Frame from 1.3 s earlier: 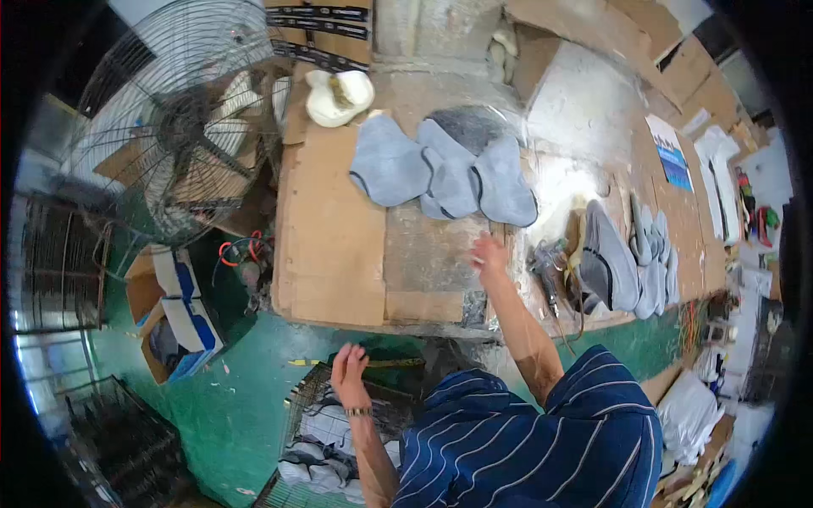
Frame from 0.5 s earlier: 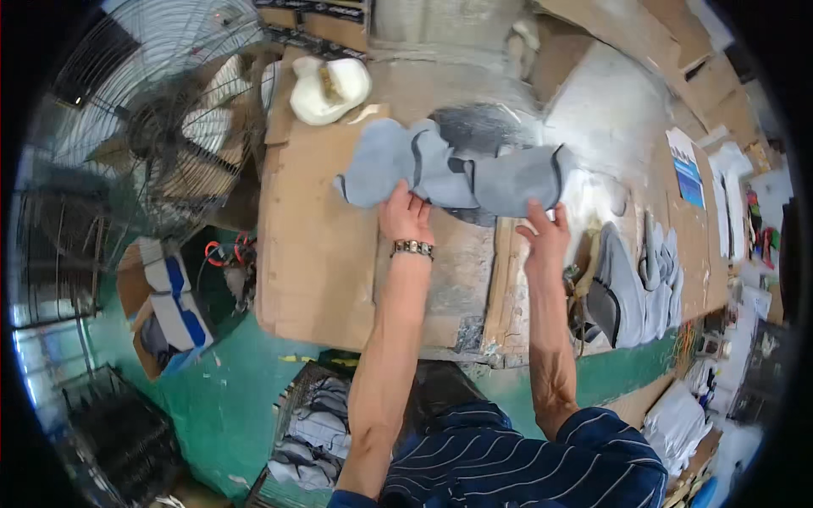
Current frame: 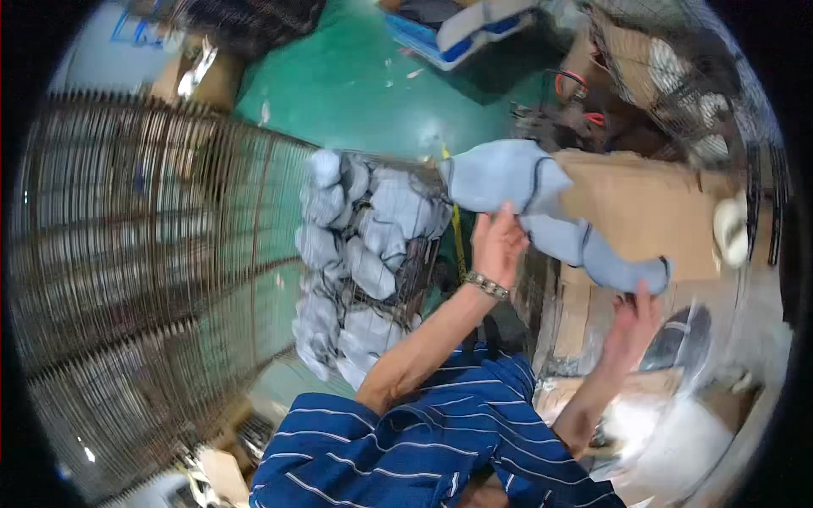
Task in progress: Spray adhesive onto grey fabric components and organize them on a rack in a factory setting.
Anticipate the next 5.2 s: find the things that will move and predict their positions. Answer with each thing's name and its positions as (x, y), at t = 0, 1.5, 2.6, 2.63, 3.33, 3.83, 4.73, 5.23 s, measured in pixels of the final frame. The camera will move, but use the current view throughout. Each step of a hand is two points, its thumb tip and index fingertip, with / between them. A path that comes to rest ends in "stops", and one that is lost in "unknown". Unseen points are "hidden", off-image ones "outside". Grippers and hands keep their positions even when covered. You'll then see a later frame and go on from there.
bunch of grey fabric pieces: (549, 216) (375, 236) stops
grey fabric piece with black trim: (524, 505) (524, 505) (524, 505) (524, 505) (524, 505) (524, 505) outside outside
left hand: (503, 201)/(502, 205) (375, 277)/(402, 276) (376, 347)/(447, 358) (388, 361)/(460, 377) outside (506, 495)/(498, 487) outside outside
right hand: (646, 282)/(648, 275) (376, 263)/(387, 259) (479, 374)/(477, 368) (480, 381)/(479, 376) (475, 462)/(473, 456) outside/(482, 500) outside (401, 500)/(404, 498)

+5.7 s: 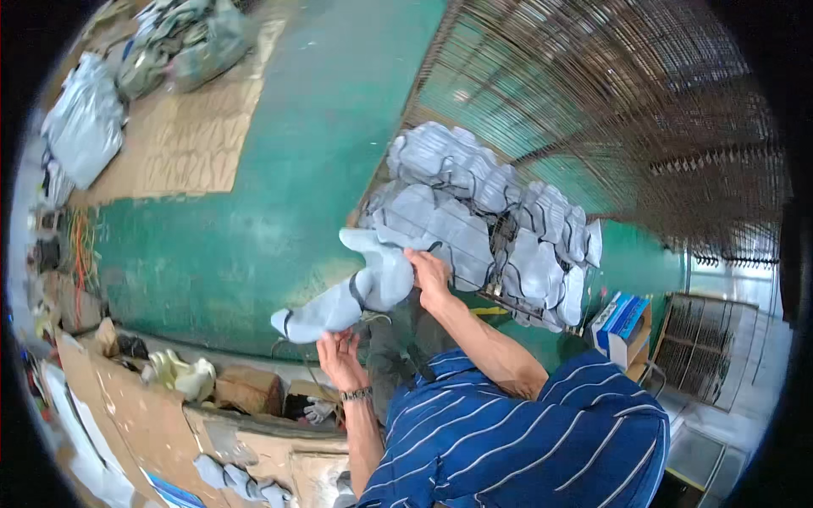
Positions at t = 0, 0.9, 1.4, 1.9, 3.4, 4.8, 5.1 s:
grey fabric piece with black trim: (320, 312) (439, 147) (439, 140) (432, 137) hidden hidden hidden
pair of grey fabric pieces: (385, 264) (481, 172) stops
grey fabric piece with black trim: (212, 471) (212, 471) (212, 471) (212, 471) (212, 471) (212, 482) (186, 469)
left hand: (323, 335)/(330, 330) (420, 162)/(418, 168) (417, 161)/(414, 167) (423, 169)/(411, 177) (276, 498)/(273, 488) (258, 479)/(262, 476) (271, 499)/(273, 496)
right hand: (406, 252)/(405, 256) (481, 187)/(473, 194) (442, 171)/(449, 154) (429, 169)/(433, 154) (236, 425)/(239, 424) (216, 461)/(212, 455) (191, 442)/(186, 433)

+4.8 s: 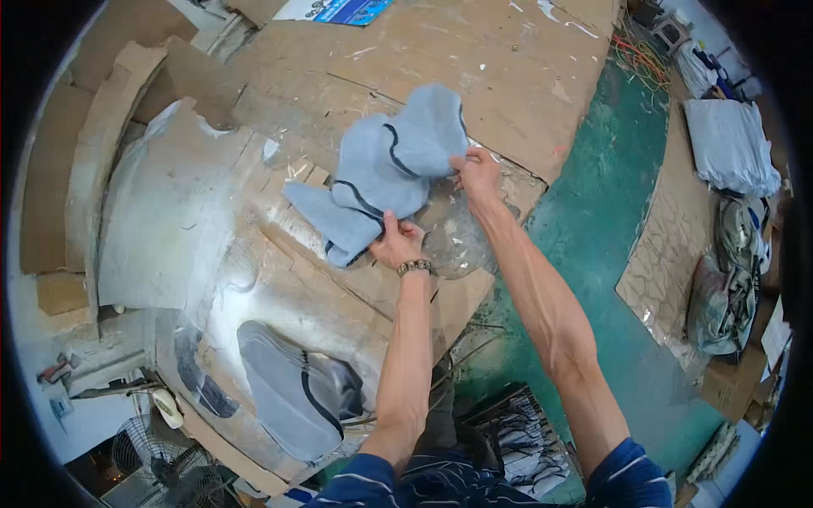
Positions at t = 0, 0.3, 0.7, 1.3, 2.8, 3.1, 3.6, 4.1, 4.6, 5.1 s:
pair of grey fabric pieces: (356, 190) (392, 209) (405, 272) (713, 474) (511, 469) stops
grey fabric piece with black trim: (427, 130) (538, 186) (585, 411) (547, 504) (455, 483) (468, 491) stops
left hand: (384, 213)/(382, 219) (353, 247)/(357, 252) (365, 276)/(369, 281) (685, 472)/(697, 444) (501, 466)/(508, 446) (501, 463)/(507, 442) (507, 464)/(510, 444) (518, 470)/(512, 454) (516, 481)/(510, 466) (530, 484)/(528, 468)
right hand: (450, 161)/(457, 155) (555, 230)/(560, 220) (587, 428)/(591, 418) outside (432, 483)/(424, 485) (464, 493)/(456, 492) (524, 463)/(520, 455) (519, 463)/(514, 457) outside/(505, 506) outside

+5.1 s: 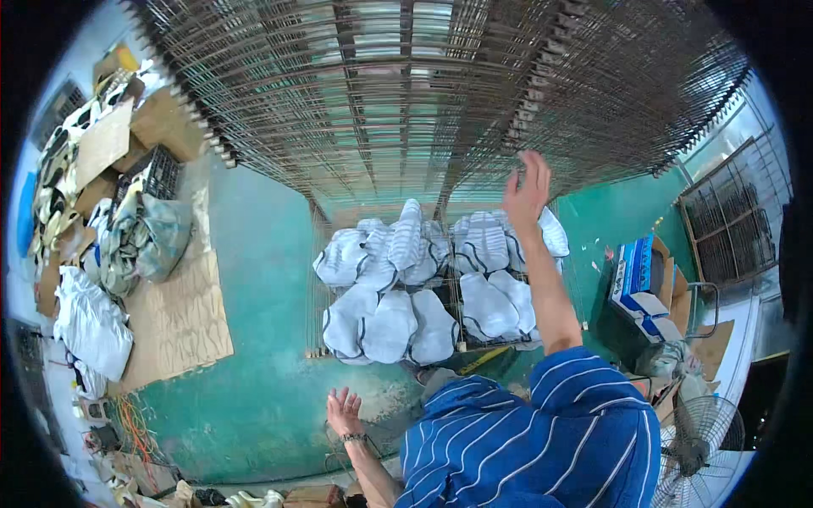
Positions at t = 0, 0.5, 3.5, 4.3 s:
wire rack shelf: (445, 159) (416, 229) hidden hidden
left hand: (328, 397)/(333, 389) (360, 464)/(361, 455) unknown
right hand: (516, 173)/(523, 158) (508, 261)/(513, 240) (370, 473)/(370, 467) (417, 506)/(414, 501)

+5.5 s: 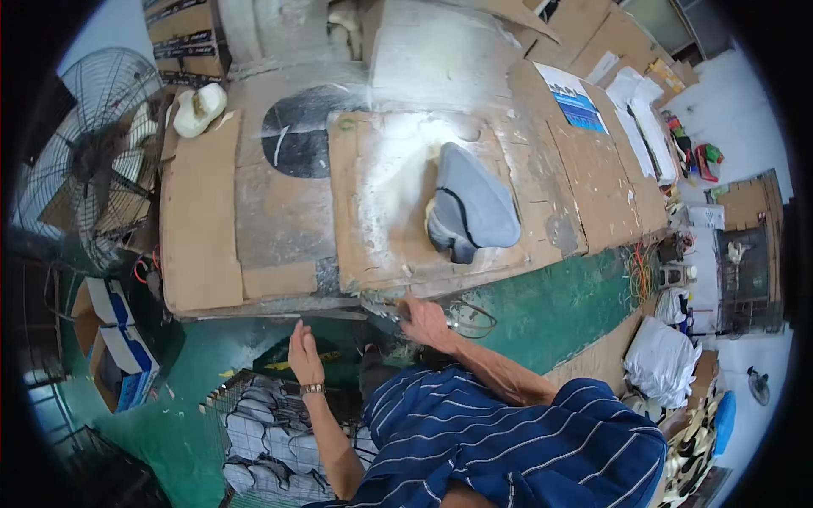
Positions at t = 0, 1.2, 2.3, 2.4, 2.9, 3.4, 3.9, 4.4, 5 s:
metal spray gun: (391, 311) (644, 332) (656, 316) (654, 316) (635, 347) (605, 433) (633, 422) (669, 366) (680, 327)
left hand: (311, 332)/(304, 320) (488, 246)/(487, 191) (366, 391)/(367, 391) (366, 382)/(366, 380) (352, 369)/(351, 365) (351, 370)/(349, 369) (362, 366)/(361, 365) (382, 362)/(379, 361) (387, 380)/(389, 379)
right hand: (408, 319)/(406, 298) (622, 360)/(628, 321) (642, 337)/(644, 295) (640, 336)/(644, 292) (616, 359)/(630, 314) (595, 435)/(610, 389) (611, 431)/(627, 395) (650, 386)/(648, 357) (662, 346)/(661, 310)

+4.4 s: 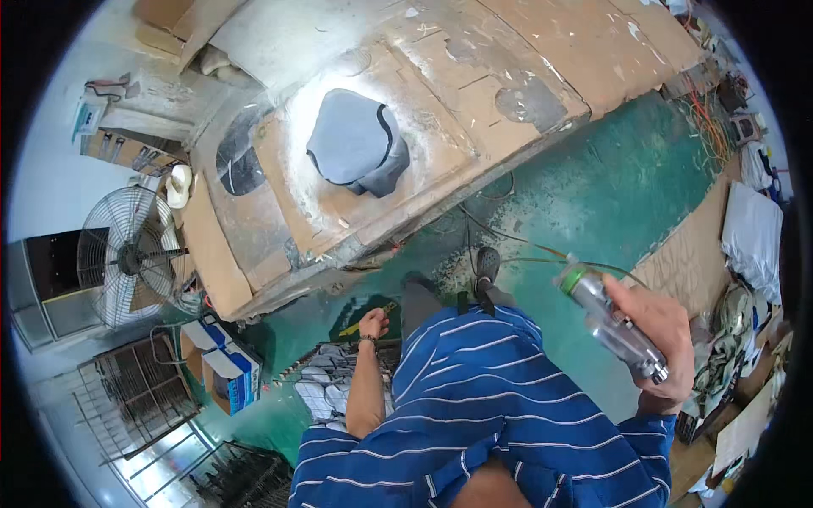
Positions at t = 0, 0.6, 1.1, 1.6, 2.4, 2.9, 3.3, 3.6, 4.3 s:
metal spray gun: (612, 323) (593, 230) (549, 209) (601, 247) (634, 229) (607, 173) (595, 178) (586, 176) (628, 253)
grey fabric piece with black trim: (349, 137) (349, 137) (349, 137) (349, 137) (363, 122) (394, 16) (432, 40) stops
left hand: (381, 309)/(382, 308) (395, 324)/(398, 323) (394, 306)/(394, 306) (350, 223)/(339, 214) (337, 123)/(332, 117) (365, 3)/outside (424, 93)/(402, 57) (373, 187)/(356, 136) (372, 185)/(344, 130)
right hand: (608, 352)/(606, 280) (589, 264)/(573, 170) (546, 240)/(528, 150) (593, 265)/(574, 184) (625, 261)/(615, 176) (608, 199)/(605, 145) (591, 216)/(590, 139) (599, 203)/(579, 144) (627, 270)/(616, 199)

